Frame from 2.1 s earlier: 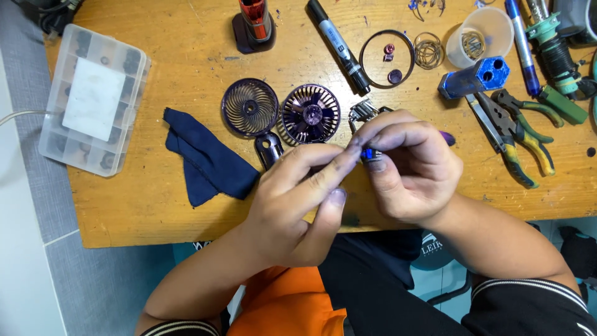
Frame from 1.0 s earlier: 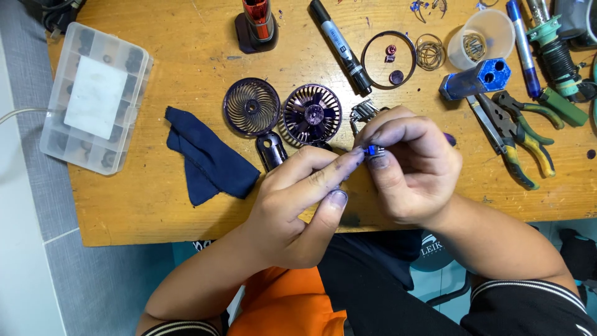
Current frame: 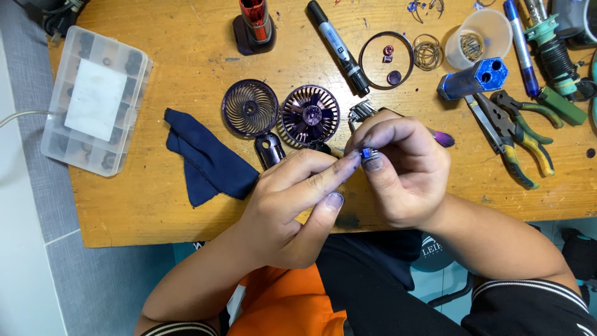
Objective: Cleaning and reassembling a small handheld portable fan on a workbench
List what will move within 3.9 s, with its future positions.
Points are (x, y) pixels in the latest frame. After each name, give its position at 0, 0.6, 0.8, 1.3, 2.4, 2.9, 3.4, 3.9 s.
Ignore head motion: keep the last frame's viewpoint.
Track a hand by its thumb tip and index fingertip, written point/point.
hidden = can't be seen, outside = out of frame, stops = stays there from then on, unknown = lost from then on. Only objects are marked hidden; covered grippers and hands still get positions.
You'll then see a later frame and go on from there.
small blue button piece: (368, 153) (374, 155) (373, 156) (369, 155) (364, 163) (347, 153) stops
left hand: (334, 194)/(354, 159) (341, 200)/(360, 166) (339, 201)/(361, 166) (340, 199)/(360, 167) (351, 174)/(356, 142) (341, 160)/(346, 150) (337, 159)/(344, 152) (335, 158)/(344, 156)
right hand: (371, 157)/(373, 145) (378, 160)/(372, 150) (376, 161)/(372, 152) (377, 161)/(367, 154) (369, 166)/(364, 153) (353, 158)/(365, 138) (347, 158)/(353, 143) (346, 161)/(350, 145)

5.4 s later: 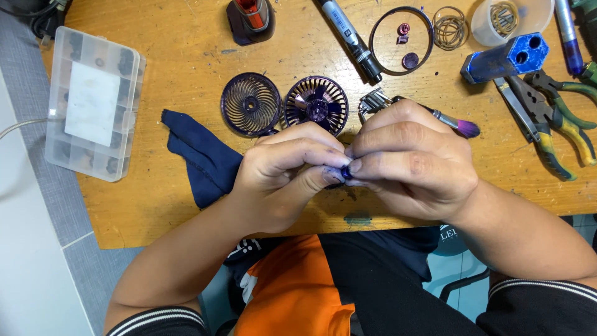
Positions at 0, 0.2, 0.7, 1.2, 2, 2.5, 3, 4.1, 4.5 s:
small blue button piece: (346, 173) (346, 172) (347, 171) (346, 168) (361, 137) (357, 118) (361, 103) hidden hidden
purple handheld fan body: (316, 108) (316, 108) (316, 108) (316, 108) (316, 108) (324, 124) (336, 109) (345, 74) (347, 75)
left hand: (337, 170)/(347, 167) (338, 170)/(348, 167) (339, 170)/(349, 167) (340, 167)/(346, 163) (332, 150)/(319, 163) (350, 171)/(305, 169) (341, 160)/(310, 143) (346, 153)/(320, 110) (345, 153)/(319, 107)
right hand: (352, 180)/(353, 166) (352, 178)/(352, 166) (355, 178)/(352, 166) (351, 172)/(351, 161) (354, 137)/(358, 124) (352, 122)/(357, 114) (352, 111)/(372, 112) (348, 129)/(346, 121) (346, 130)/(346, 122)

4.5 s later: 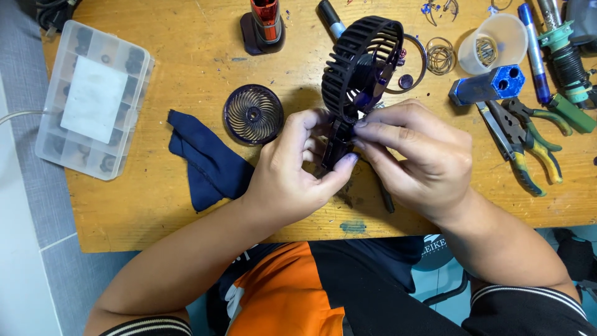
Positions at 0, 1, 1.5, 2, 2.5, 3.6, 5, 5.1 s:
small blue button piece: hidden (350, 130) (352, 132) (350, 128) (332, 122) hidden hidden hidden
purple handheld fan body: (354, 89) (356, 88) (361, 90) (358, 89) (334, 90) (327, 122) (329, 113) (329, 113)
navy cleaning cloth: (208, 161) (208, 161) (208, 161) (208, 161) (208, 161) (208, 161) (318, 174) (357, 164)
tiny purple switch piece: (400, 63) (400, 63) hidden hidden hidden hidden (357, 156) hidden
left hand: (350, 160)/(328, 116) (349, 157)/(327, 114) (349, 160)/(328, 121) (351, 160)/(331, 117) (335, 149)/(314, 116) (339, 171)/(318, 162) (293, 215)/(290, 203) (347, 214)/(352, 195)
right hand: (355, 137)/(356, 130) (357, 135)/(359, 126) (360, 133)/(364, 130) (358, 130)/(364, 131) (427, 69)/(420, 60) (401, 67)/(402, 59) (361, 155)/(365, 148) (373, 156)/(378, 151)

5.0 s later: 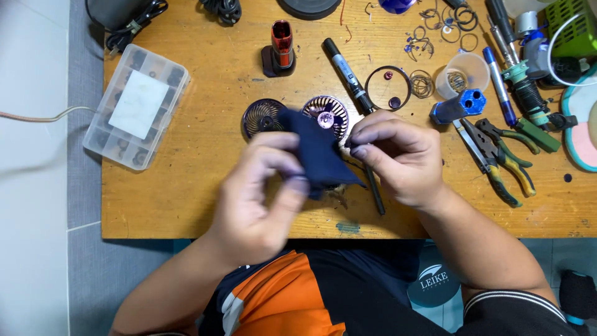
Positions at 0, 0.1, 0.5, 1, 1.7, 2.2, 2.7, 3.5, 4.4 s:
navy cleaning cloth: (317, 154) (346, 142) (348, 152) (342, 163) (343, 163) (311, 135) (317, 147) (338, 182) (343, 179)
left hand: (297, 181)/(295, 174) (338, 177)/(342, 165) (336, 137)/(352, 128) (342, 154)/(348, 134) (342, 143)/(349, 137) (293, 99)/(303, 99) (308, 113)/(317, 116) (345, 151)/(337, 157) (349, 142)/(353, 152)
right hand: (352, 149)/(356, 144) (362, 149)/(366, 147) (368, 147)/(368, 141) (353, 156)/(354, 116) (359, 149)/(351, 143) (434, 106)/(428, 98) (440, 98)/(438, 90) (361, 155)/(349, 129) (364, 153)/(364, 143)

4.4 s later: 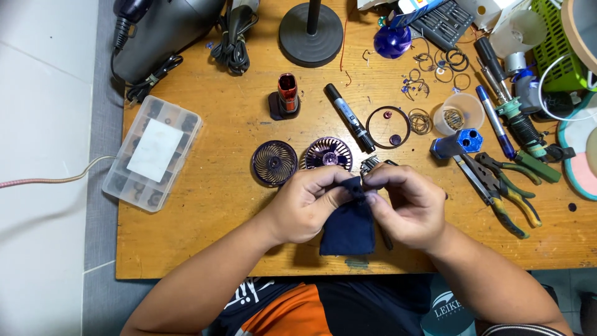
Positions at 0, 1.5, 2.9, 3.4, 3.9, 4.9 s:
navy cleaning cloth: (349, 220) (344, 217) (360, 221) (360, 213) (353, 212) (346, 228)
left hand: (353, 186)/(357, 195) (337, 180)/(339, 195) (358, 202)/(351, 198) (357, 195)/(333, 196) (351, 193)/(344, 195) (352, 203)/(323, 212)
right hand: (368, 195)/(367, 185) (360, 206)/(353, 193) (367, 201)/(357, 195) (368, 198)/(361, 192) (364, 196)/(359, 186) (364, 206)/(354, 195)

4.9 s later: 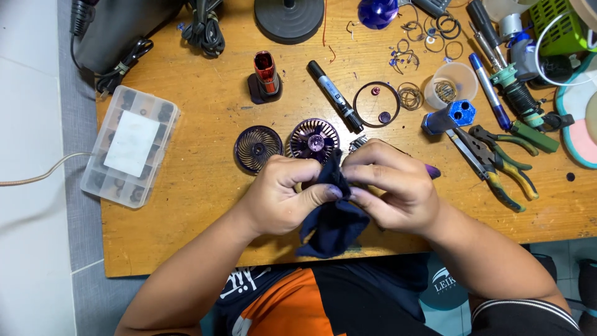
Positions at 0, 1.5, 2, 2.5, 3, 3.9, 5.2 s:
small blue button piece: hidden hidden hidden hidden (321, 179) (329, 149) (333, 150)
purple handheld fan body: (313, 146) (313, 146) (313, 146) (313, 146) (315, 154) (326, 118) (330, 113)
navy cleaning cloth: (331, 213) (208, 195) stops
tiny purple switch piece: hidden (362, 148) (337, 156) (333, 160) (346, 150) stops
left hand: (337, 186)/(308, 197) (326, 182)/(317, 148) (330, 159)/(334, 149) (327, 160)/(326, 156) (330, 195)/(298, 194) (335, 165)/(324, 149) (340, 168)/(322, 146)
right hand: (350, 188)/(339, 177) (369, 149)/(350, 142) (342, 164)/(332, 157) (337, 165)/(331, 156) (350, 153)/(347, 145) (355, 146)/(349, 137) (348, 151)/(349, 145)

